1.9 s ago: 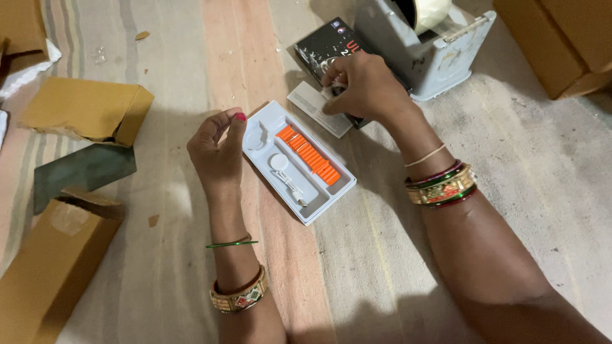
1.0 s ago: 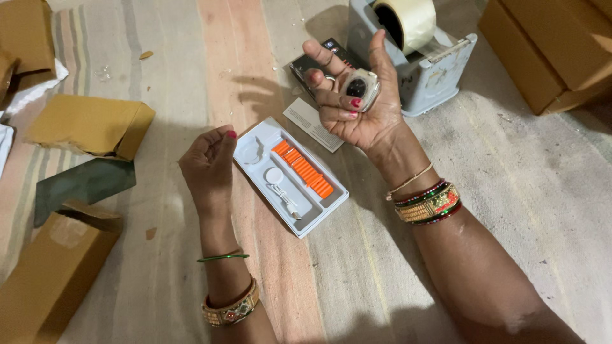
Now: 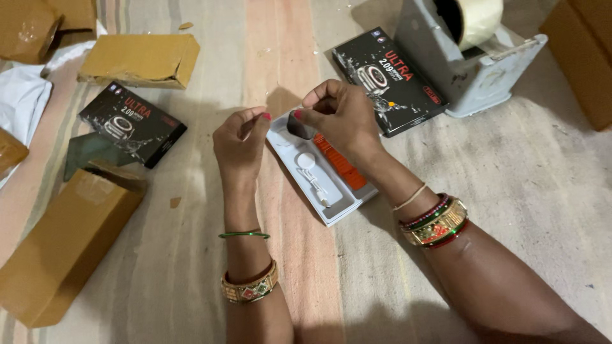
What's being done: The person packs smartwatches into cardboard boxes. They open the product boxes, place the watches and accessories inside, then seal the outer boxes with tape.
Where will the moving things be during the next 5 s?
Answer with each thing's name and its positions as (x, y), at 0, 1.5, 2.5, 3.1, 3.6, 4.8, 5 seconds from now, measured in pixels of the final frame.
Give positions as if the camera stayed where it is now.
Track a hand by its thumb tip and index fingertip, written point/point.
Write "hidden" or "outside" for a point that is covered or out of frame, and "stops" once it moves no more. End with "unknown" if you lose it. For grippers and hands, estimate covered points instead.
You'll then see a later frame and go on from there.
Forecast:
silver smartwatch body: (301, 123) (284, 134) (284, 134) hidden hidden hidden hidden
black ULTRA smartwatch box (lid): (389, 81) (389, 81) (367, 88) (303, 160) (312, 165) (362, 32) (374, 21)
brown cardboard mailer box: (69, 244) (69, 244) (69, 244) (69, 244) (69, 244) (270, 171) (278, 156)
left hand: (266, 117)/(264, 110) (277, 131)/(270, 123) (267, 135)/(263, 125) (259, 114)/(263, 135) (232, 122)/(201, 118) (344, 135)/(283, 91) (353, 125)/(299, 95)
right hand: (301, 115)/(307, 109) (364, 101)/(365, 95) (358, 129)/(396, 66) (316, 229)/(325, 148) (305, 183)/(332, 120) (380, 41)/(398, 22) (372, 44)/(399, 19)

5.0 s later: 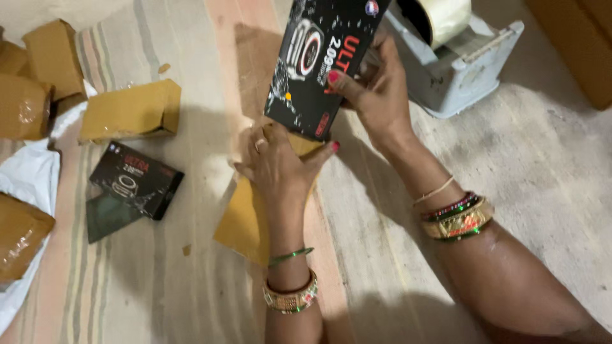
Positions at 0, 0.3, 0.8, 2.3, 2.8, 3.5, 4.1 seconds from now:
black ULTRA smartwatch box (lid): (323, 59) (332, 47) (329, 37) (310, 73) (315, 86) (302, 128) (303, 130)
brown cardboard mailer box: (263, 201) (267, 197) (266, 187) (259, 188) (260, 185) stops
left hand: (334, 150)/(277, 129) (329, 137)/(274, 127) (324, 139)/(283, 121) (327, 159)/(260, 106) (329, 158)/(263, 100) (328, 160)/(269, 103) (330, 162)/(272, 102)
right hand: (330, 76)/(353, 44) (330, 80)/(354, 47) (326, 79)/(351, 44) (320, 102)/(367, 25) (339, 82)/(361, 39) (307, 130)/(315, 137) (309, 131)/(326, 145)

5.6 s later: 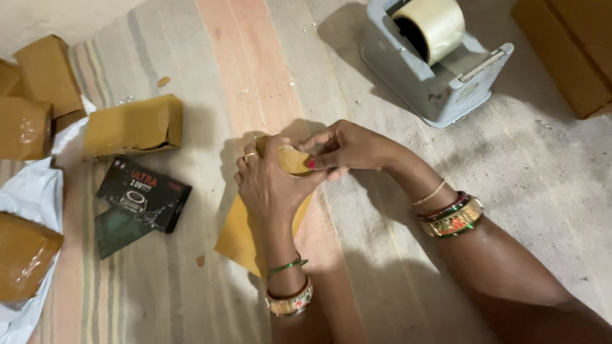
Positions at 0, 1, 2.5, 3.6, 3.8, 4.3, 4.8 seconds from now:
brown cardboard mailer box: (268, 210) (262, 208) (329, 234) (327, 236) (330, 234) (329, 222) (321, 175)
left hand: (325, 171)/(286, 143) (322, 170)/(292, 145) (358, 191)/(293, 162) (332, 182)/(270, 148) (340, 185)/(281, 157) (351, 188)/(279, 156) (308, 208)/(283, 193)
right hand: (314, 163)/(301, 154) (471, 32)/(479, 44) (363, 157)/(360, 142) (307, 176)/(293, 157) (315, 170)/(306, 151) (338, 148)/(324, 136) (402, 87)/(365, 89)

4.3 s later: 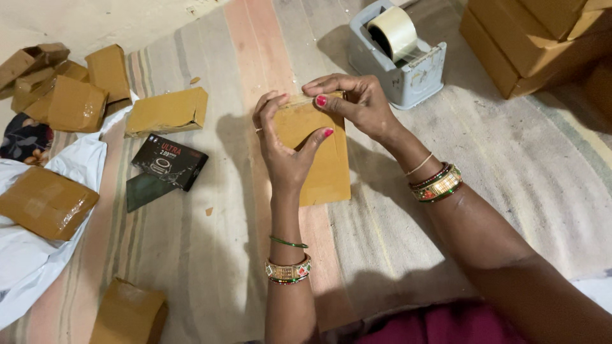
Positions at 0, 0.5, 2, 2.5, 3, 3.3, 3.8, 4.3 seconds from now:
brown cardboard mailer box: (314, 151) (310, 125) (322, 146) (325, 130) (319, 134) (322, 134) (322, 135) (307, 140)
left hand: (331, 132)/(282, 99) (301, 158)/(283, 142) (288, 152)/(268, 140) (269, 159)/(257, 145) (313, 153)/(293, 139) (306, 151)/(292, 140) (305, 157)/(273, 133) (261, 161)/(251, 149)
right hand: (322, 103)/(313, 94) (364, 63)/(342, 68) (341, 120)/(358, 108) (368, 75)/(366, 87) (302, 156)/(304, 122) (338, 127)/(358, 95) (340, 116)/(357, 82) (343, 109)/(344, 104)

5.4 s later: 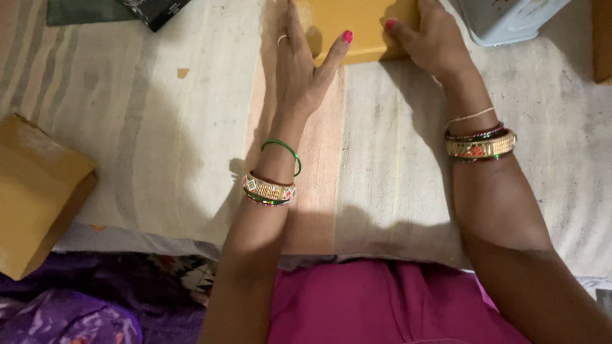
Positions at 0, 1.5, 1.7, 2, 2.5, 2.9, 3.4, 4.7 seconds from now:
brown cardboard mailer box: (40, 194) (40, 194) (40, 194) (40, 194) (35, 168) outside outside outside
black ULTRA smartwatch box (lid): (153, 10) (153, 10) (153, 10) (153, 10) (153, 10) outside outside outside
left hand: (349, 37)/outside (295, 10)/outside (270, 10)/outside (223, 27)/outside (92, 216)/outside (220, 36)/outside outside outside

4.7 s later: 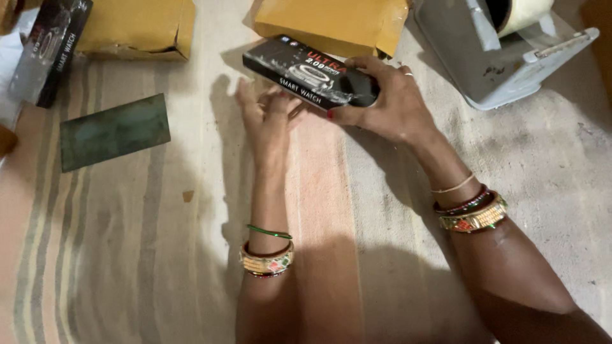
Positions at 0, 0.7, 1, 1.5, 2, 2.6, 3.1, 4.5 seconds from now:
black ULTRA smartwatch box (lid): (311, 75) (317, 82) (306, 82) (327, 65) (345, 54) (360, 58) (365, 48) (365, 48)
white plastic tray: hidden (323, 105) (324, 99) (315, 94) (291, 94) (244, 97) (264, 115) (301, 138)
silver smartwatch body: hidden hidden hidden (278, 67) (287, 71) (300, 76) stops
black ribbed watch strap: hidden hidden hidden (336, 87) (333, 98) (328, 114) (327, 108) (318, 129)
white charging cable: hidden hidden hidden (330, 115) (339, 117) (353, 119) (353, 119) (352, 89)
left hand: (287, 91)/(254, 69) (305, 94)/(284, 67) (304, 91)/(290, 68) (294, 98)/(300, 86) (301, 87)/(286, 73) (219, 106)/(207, 91) (237, 116)/(237, 102) (264, 133)/(259, 150)
right hand: (334, 123)/(348, 65) (345, 114)/(355, 77) (339, 112)/(350, 80) (356, 87)/(360, 68) (363, 101)/(389, 45) (389, 76)/(399, 50) (332, 137)/(353, 129) (337, 107)/(345, 80)

